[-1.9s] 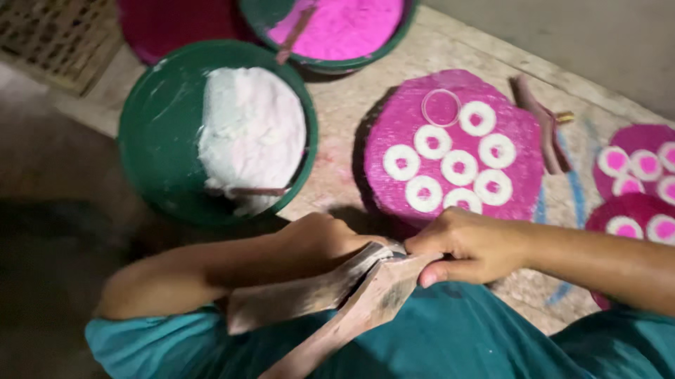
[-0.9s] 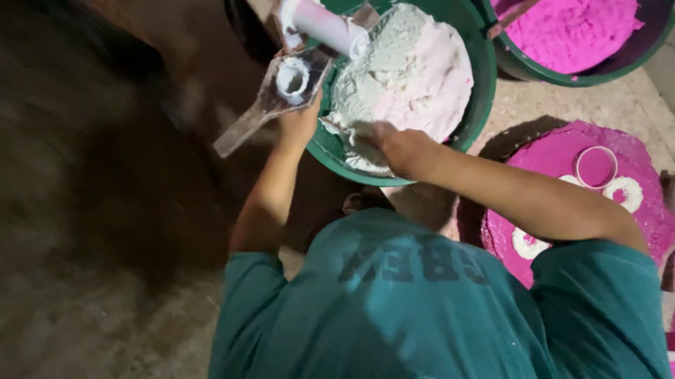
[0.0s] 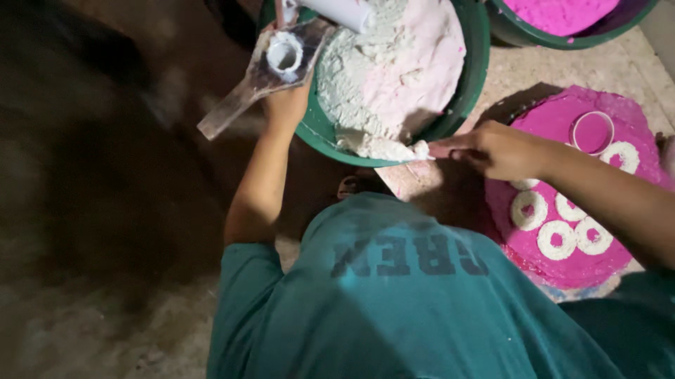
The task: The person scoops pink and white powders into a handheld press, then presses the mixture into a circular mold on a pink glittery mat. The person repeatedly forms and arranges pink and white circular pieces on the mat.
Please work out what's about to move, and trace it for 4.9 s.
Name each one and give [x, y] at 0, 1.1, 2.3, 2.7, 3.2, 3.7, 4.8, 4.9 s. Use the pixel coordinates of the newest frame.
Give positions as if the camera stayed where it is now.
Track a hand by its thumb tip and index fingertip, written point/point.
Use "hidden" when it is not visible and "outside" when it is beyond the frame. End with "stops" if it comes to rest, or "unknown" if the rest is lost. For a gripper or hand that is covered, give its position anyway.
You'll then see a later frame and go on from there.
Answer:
wooden press with brass nozzle for white dough: [285, 55] [375, 110] [307, 12] [532, 161] [562, 248] [658, 287] [655, 276] [652, 281]
thin ring mold: [593, 133] [593, 133] [593, 133] [593, 133] [593, 133] [599, 148] [545, 182] [542, 182]
short wooden-handled knife: [427, 152] [404, 124] [405, 141] [400, 124] stops
left hand: [314, 61]/[289, 37] [384, 133]/[384, 93] [337, 27]/[325, 2] [474, 192]/[497, 182] [525, 266]/[563, 265] [586, 138]/[602, 117] [525, 207]/[565, 149] [525, 206]/[564, 147]
right hand: [471, 158]/[431, 147] [434, 140]/[429, 122] [412, 148]/[404, 127] outside [589, 283]/[655, 280] [598, 323]/[604, 286] [602, 309]/[612, 277] [595, 309]/[605, 280]

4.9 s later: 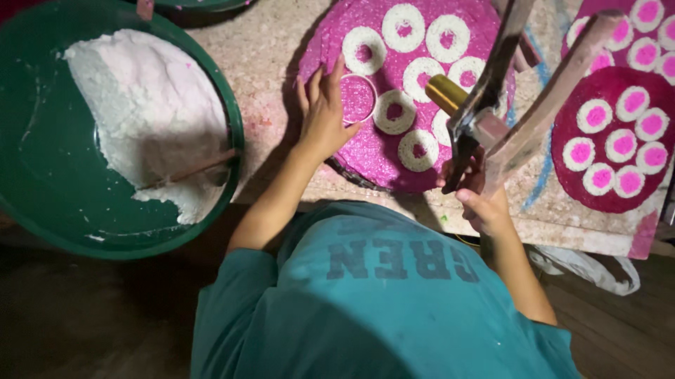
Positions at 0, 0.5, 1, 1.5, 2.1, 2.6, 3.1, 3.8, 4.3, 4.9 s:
wooden press with brass nozzle for white dough: [487, 126] [415, 123] [370, 69] [363, 69] [348, 77] [492, 91] [516, 118] [386, 136] [344, 122] [332, 111]
thin ring mold: [354, 99] [342, 101] [342, 101] [342, 101] [342, 101] [347, 103] [370, 143] [353, 145] [340, 146] [340, 146]
left hand: [366, 126]/[336, 58] [355, 91]/[345, 31] [254, 8]/[284, 8] [269, 14]/[287, 17] [253, 14]/[277, 23] [357, 132]/[342, 64] [373, 168]/[365, 109] [280, 86]/[326, 75] [245, 83]/[271, 93] [233, 75]/[259, 88]
right hand: [459, 194]/[460, 149] [459, 169]/[412, 165] [412, 80]/[414, 124] [397, 86]/[417, 117] [383, 96]/[392, 114] [536, 127]/[481, 141] [562, 163]/[496, 155] [429, 143]/[425, 174] [379, 124]/[399, 142] [366, 120]/[383, 130]

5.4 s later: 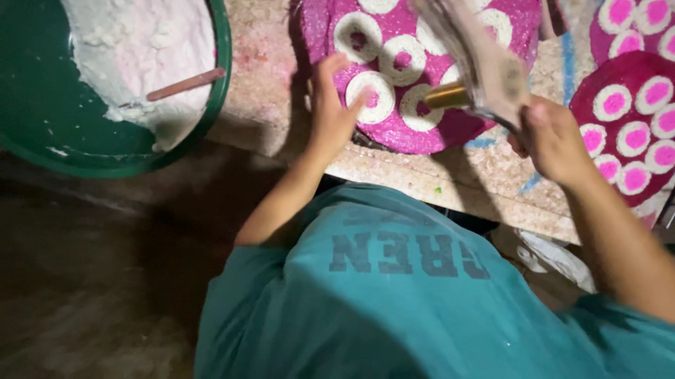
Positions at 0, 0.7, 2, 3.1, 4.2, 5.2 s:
wooden press with brass nozzle for white dough: [490, 79] [529, 114] [496, 160] [483, 178] stops
wooden press with brass nozzle for pink dough: [553, 19] [553, 19] [553, 19] [368, 200] outside outside
thin ring mold: [369, 97] hidden [279, 116] [262, 148] stops
left hand: [361, 87]/[346, 53] [334, 93]/[339, 65] [300, 124]/[248, 101] [351, 230]/[356, 179] outside outside
right hand: [532, 103]/[509, 129] [549, 154]/[502, 156] [481, 187]/[509, 193] [438, 244]/[440, 199] outside outside

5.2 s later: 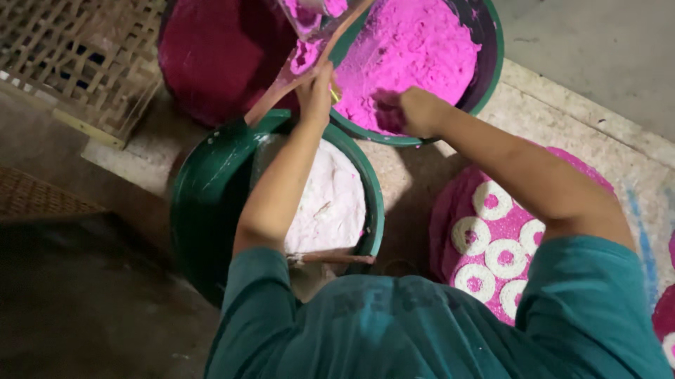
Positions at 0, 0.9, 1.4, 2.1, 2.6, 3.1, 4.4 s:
wooden press with brass nozzle for pink dough: [306, 58] [364, 124] [327, 100] [368, 130] [335, 135] [341, 145] [317, 98]
long wooden spatula: [390, 105] [499, 139] [405, 175] [508, 147] [553, 178] [547, 182] [425, 173]
left hand: [328, 67]/[332, 71] [385, 135]/[382, 116] [356, 100]/[343, 64] [371, 126]/[365, 83] [360, 156]/[361, 135] [369, 163]/[372, 150] [336, 93]/[333, 64]
right hand: [388, 121]/[375, 97] [432, 147]/[418, 132] [411, 177]/[404, 149] [443, 149]/[435, 142] [485, 173]/[469, 151] [471, 186]/[467, 171] [414, 168]/[407, 138]

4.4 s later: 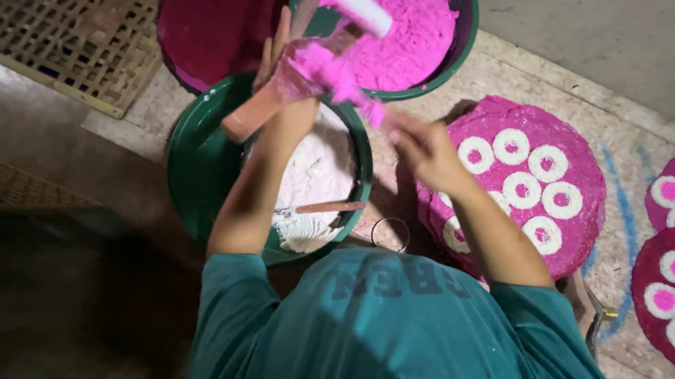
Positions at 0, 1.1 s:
wooden press with brass nozzle for pink dough: [295, 74] [457, 169]
long wooden spatula: [395, 128] [389, 69]
left hand: [312, 65]/[306, 35] [443, 194]/[448, 169]
right hand: [392, 134]/[383, 104] [573, 156]/[599, 70]

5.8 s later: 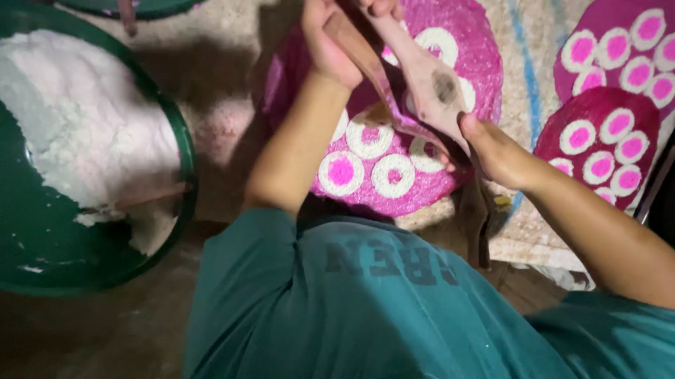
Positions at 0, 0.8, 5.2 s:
wooden press with brass nozzle for pink dough: [427, 95] [412, 110] [461, 24]
right hand: [472, 117]/[443, 148] [448, 136]/[429, 159] [496, 56]/[496, 81]

